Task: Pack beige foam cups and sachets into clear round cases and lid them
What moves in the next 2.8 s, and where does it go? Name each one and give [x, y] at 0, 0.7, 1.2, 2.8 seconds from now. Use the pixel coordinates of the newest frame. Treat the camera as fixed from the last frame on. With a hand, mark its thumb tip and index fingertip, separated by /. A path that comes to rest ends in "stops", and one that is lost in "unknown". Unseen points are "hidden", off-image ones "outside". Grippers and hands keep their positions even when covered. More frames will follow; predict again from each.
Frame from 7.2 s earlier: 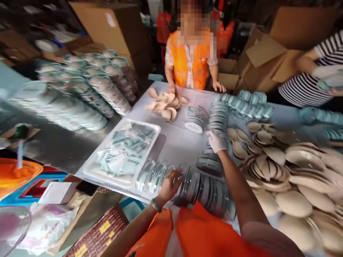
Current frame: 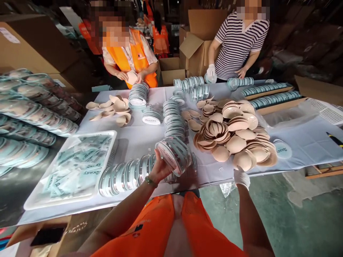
clear round case with teal rim: [174, 155] [184, 152] [138, 147] [146, 123]
right hand: [235, 168]/[235, 168] [192, 154]/[193, 151] [147, 135]/[150, 136] [203, 155]/[203, 152]

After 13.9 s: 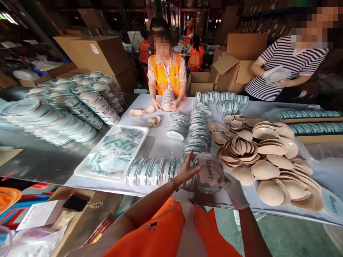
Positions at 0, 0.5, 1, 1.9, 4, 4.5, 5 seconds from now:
clear round case with teal rim: [208, 173] [190, 168] [154, 160] [139, 160] [143, 159] [149, 159] [148, 156]
left hand: [200, 167]/[195, 151] [184, 165]/[178, 150] [143, 152]/[147, 141] [122, 151]/[134, 142] [132, 141]/[142, 140] [135, 138]/[143, 142] [129, 146]/[138, 144]
right hand: [215, 176]/[214, 172] [196, 173]/[198, 161] unknown

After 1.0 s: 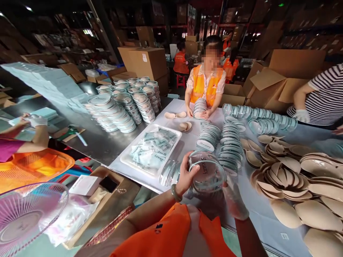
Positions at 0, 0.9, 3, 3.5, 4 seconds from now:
clear round case with teal rim: [206, 173] [189, 169] [188, 168] [192, 169] [190, 165]
left hand: [199, 164]/[196, 152] [178, 157]/[182, 150] [180, 148]/[185, 148] [182, 145]/[187, 150] [175, 151]/[179, 150]

